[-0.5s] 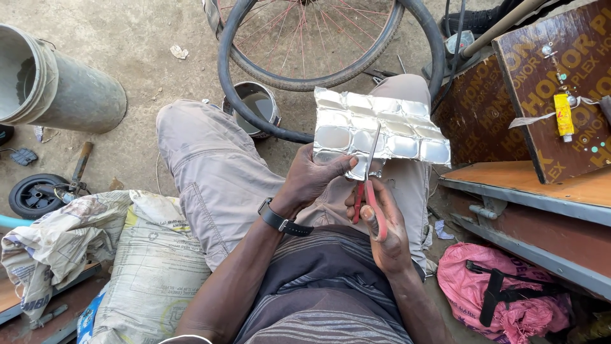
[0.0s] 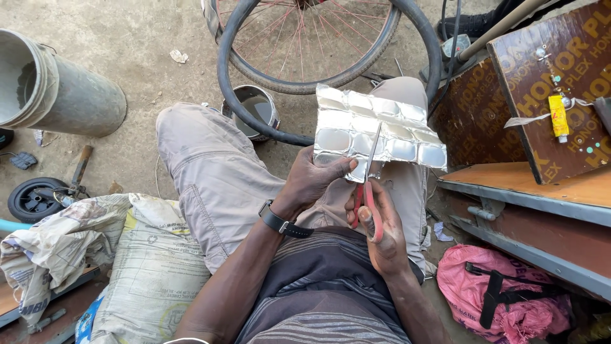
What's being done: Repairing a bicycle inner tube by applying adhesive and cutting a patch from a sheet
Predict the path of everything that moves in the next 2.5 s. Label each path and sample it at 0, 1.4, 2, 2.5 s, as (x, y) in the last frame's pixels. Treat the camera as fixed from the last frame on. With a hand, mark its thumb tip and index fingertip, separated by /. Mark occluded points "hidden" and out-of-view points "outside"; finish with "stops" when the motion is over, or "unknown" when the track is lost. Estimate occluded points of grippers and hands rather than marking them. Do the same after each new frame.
silver foil patch sheet: (378, 132) (376, 132) (370, 122) (380, 150)
red-handled scissors: (368, 184) (366, 185) (440, 174) (474, 120)
left hand: (361, 161)/(355, 156) (357, 162)/(350, 158) (337, 145)/(338, 141) (365, 159)/(360, 145)
right hand: (365, 211)/(362, 182) (364, 210)/(358, 187) (415, 215)/(427, 177) (440, 153)/(472, 107)

